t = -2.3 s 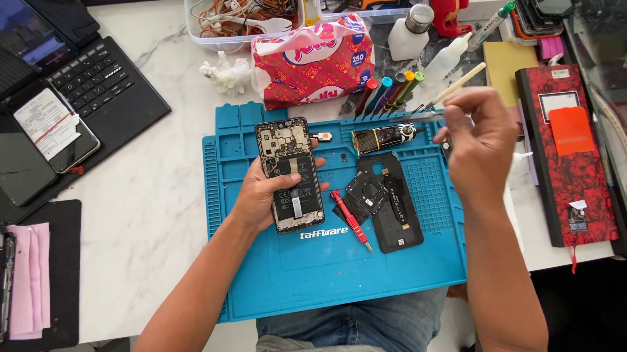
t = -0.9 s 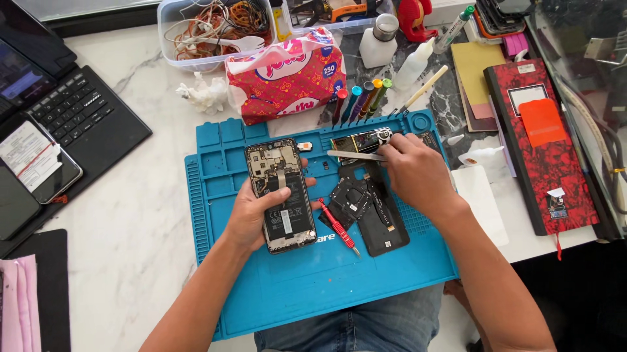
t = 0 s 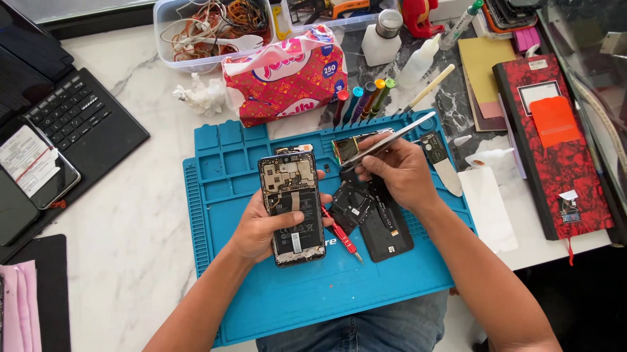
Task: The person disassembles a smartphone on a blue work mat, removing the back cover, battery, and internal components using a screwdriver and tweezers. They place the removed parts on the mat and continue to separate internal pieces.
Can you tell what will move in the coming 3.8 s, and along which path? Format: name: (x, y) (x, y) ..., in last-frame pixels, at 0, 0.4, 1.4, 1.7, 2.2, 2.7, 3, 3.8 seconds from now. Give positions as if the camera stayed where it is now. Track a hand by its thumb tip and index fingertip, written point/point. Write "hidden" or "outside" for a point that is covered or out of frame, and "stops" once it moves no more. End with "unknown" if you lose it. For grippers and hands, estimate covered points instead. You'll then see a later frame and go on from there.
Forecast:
opened smartphone with exposed battery: (292, 208) (292, 205) (307, 231) stops
curved metal tweezers: (388, 140) (384, 146) (384, 191) (374, 196) (371, 201) (366, 218) stops
left hand: (309, 221)/(310, 177) (305, 211)/(306, 167) (248, 197)/(320, 178) (250, 198)/(319, 177) (252, 198)/(320, 174) (253, 193)/(319, 174) (254, 192)/(318, 175) (253, 198)/(316, 177)
right hand: (364, 159)/(360, 147) (357, 166)/(352, 152) (347, 197)/(355, 183) (339, 203)/(348, 190) (338, 205)/(344, 194) (328, 209)/(330, 206) (329, 210)/(327, 208) (333, 212)/(338, 206)

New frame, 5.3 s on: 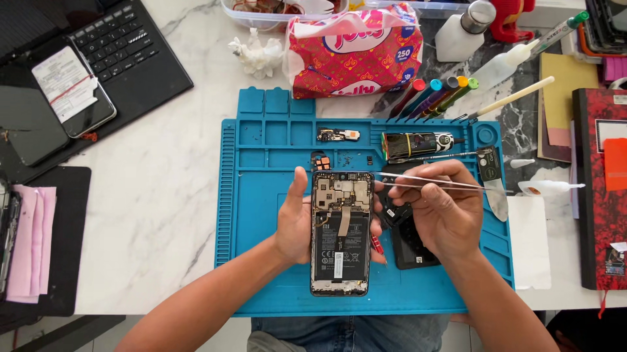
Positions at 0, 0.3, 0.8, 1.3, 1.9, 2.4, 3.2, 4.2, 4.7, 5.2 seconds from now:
opened smartphone with exposed battery: (341, 233) (341, 232) (342, 228) (342, 231) (344, 228) (347, 236) (348, 242) (324, 226) (342, 248) (347, 246)
curved metal tweezers: (443, 185) (442, 194) (444, 197) (449, 204) (450, 209) (439, 203) (437, 196) (405, 282) (444, 301) (449, 297)
left hand: (297, 161)/(383, 188) (350, 220)/(377, 188) (354, 228)/(371, 178) (355, 236)/(374, 165) (356, 224)/(373, 167) (360, 248)/(384, 187) (364, 250)/(390, 186) (246, 221)/(332, 134) (334, 290)/(345, 150) (332, 283)/(345, 145)
right hand: (430, 187)/(423, 176) (418, 197)/(419, 183) (413, 201)/(417, 188) (412, 205)/(417, 195) (414, 208)/(417, 193) (403, 205)/(405, 195) (415, 201)/(408, 194) (362, 286)/(374, 279) (393, 275)/(377, 276) (393, 282)/(395, 283)

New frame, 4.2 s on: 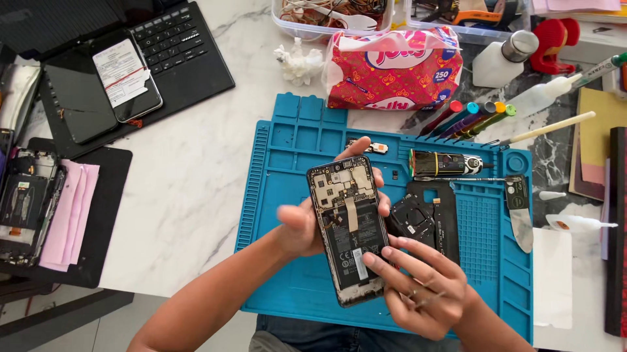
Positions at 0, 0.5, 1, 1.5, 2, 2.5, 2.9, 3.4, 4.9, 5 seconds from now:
opened smartphone with exposed battery: (351, 230) (366, 254) (371, 253) (380, 243) (380, 226) (359, 222) (369, 239) (376, 256) stops
curved metal tweezers: (425, 296) (463, 321) (469, 317) (480, 302) (484, 277) (437, 264) (484, 260) (487, 247) (427, 280) (425, 280)
left hand: (282, 214)/(368, 142) (360, 289)/(381, 159) (359, 283)/(380, 154) (358, 259)/(387, 155) (366, 243)/(380, 148) (378, 230)/(378, 154) (384, 226)/(411, 198) (389, 268)/(416, 195) (402, 268)/(391, 182) (401, 269)/(388, 179)
right hand: (381, 294)/(393, 289) (412, 288)/(395, 287) (412, 295)/(413, 297) (430, 293)/(430, 285) (435, 283)/(439, 263) (402, 275)/(402, 256) (528, 304)/(456, 243) (449, 247)/(457, 235) (400, 267)/(407, 250) (398, 267)/(404, 250)

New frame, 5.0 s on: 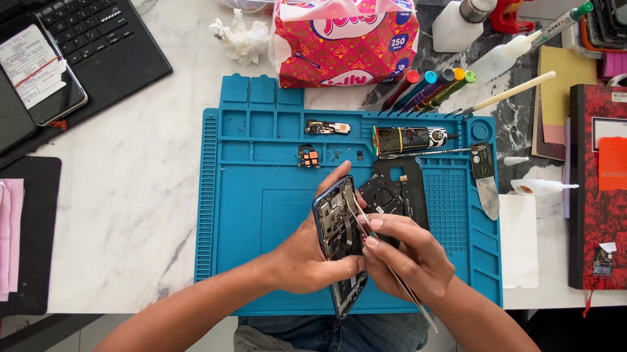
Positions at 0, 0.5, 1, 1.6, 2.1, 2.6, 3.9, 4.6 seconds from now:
opened smartphone with exposed battery: (341, 244) (345, 247) (350, 242) (361, 243) (360, 242) (341, 244) (333, 233) (332, 230)
curved metal tweezers: (393, 266) (392, 262) (387, 273) (390, 281) (386, 282) (471, 227) (391, 243) (383, 246)
left hand: (367, 259)/(347, 163) (364, 268)/(350, 169) (350, 237)/(338, 165) (360, 251)/(355, 172) (361, 253)/(354, 172) (312, 193)/(365, 166) (298, 186)/(362, 170) (321, 207)/(360, 169)
right hand: (366, 255)/(369, 238) (366, 256)/(367, 237) (359, 252)/(357, 236) (364, 255)/(360, 244) (363, 260)/(362, 248) (452, 221)/(452, 205) (346, 271)/(342, 234) (340, 273)/(336, 239)

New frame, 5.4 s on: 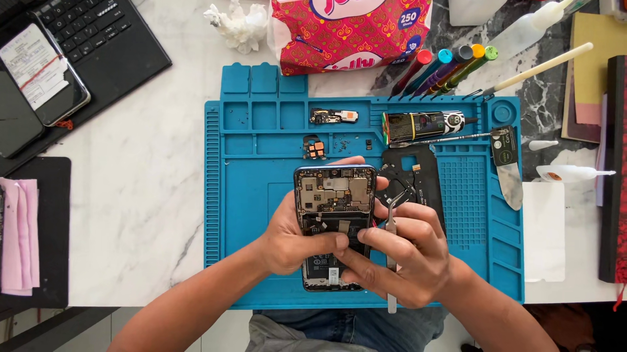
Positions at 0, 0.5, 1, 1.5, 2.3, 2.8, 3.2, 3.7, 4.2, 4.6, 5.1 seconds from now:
opened smartphone with exposed battery: (334, 228) (335, 230) (337, 230) (349, 244) (348, 241) (350, 242) (347, 240) (353, 249) (347, 238) (339, 243) (347, 244)
curved metal tweezers: (392, 250) (489, 249) (493, 237) (484, 240) (466, 257) (487, 226) (483, 247) (473, 229) (471, 242) (407, 266) (402, 271)
left hand: (346, 238)/(362, 161) (350, 243)/(362, 165) (352, 239)/(366, 165) (363, 255)/(382, 181) (362, 253)/(378, 181) (364, 252)/(380, 183) (362, 248)/(380, 175) (367, 261)/(391, 195) (365, 241)/(372, 167) (360, 253)/(343, 158) (362, 310)/(349, 168)
right hand: (345, 282)/(338, 254) (535, 285)/(467, 237) (464, 245)/(472, 223) (446, 242)/(454, 221) (427, 245)/(429, 226) (453, 217)/(444, 202) (448, 240)/(443, 229) (426, 238)/(432, 219) (430, 236)/(440, 222) (384, 259)/(387, 232) (376, 272)/(375, 245)

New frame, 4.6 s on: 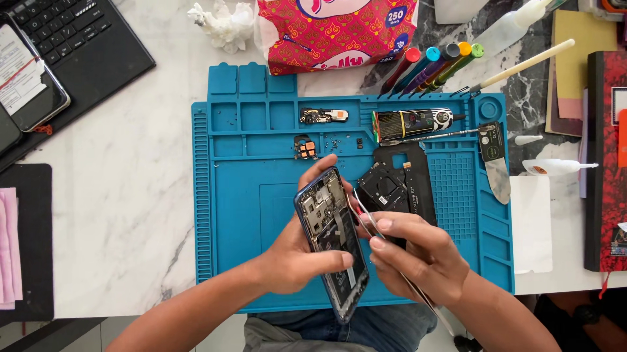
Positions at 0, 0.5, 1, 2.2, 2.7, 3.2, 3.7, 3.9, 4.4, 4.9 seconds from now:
opened smartphone with exposed battery: (332, 243) (340, 245) (341, 247) (330, 243) (312, 259) (303, 205) (311, 210) (315, 223) (312, 227) (320, 224)
curved metal tweezers: (400, 264) (395, 269) (382, 270) (504, 213) (500, 205) (567, 146) (463, 205) stops
small thin metal pick: hidden hidden hidden hidden hidden hidden hidden hidden (470, 104) (373, 190)
left hand: (353, 253)/(334, 158) (356, 310)/(340, 168) (356, 293)/(339, 171) (338, 215)/(370, 186) (315, 228)/(346, 214) (281, 164)/(315, 142) (316, 184)/(336, 164) (323, 191)/(333, 176) (325, 191)/(330, 180) (340, 195)/(339, 180)
right hand: (377, 258)/(379, 231) (370, 271)/(368, 244) (360, 251)/(354, 237) (495, 203)/(486, 187) (478, 193)/(473, 180) (526, 132)/(547, 132) (463, 166)/(472, 161) (469, 101)/(485, 91) (477, 90)/(477, 96) (385, 194)/(386, 196)

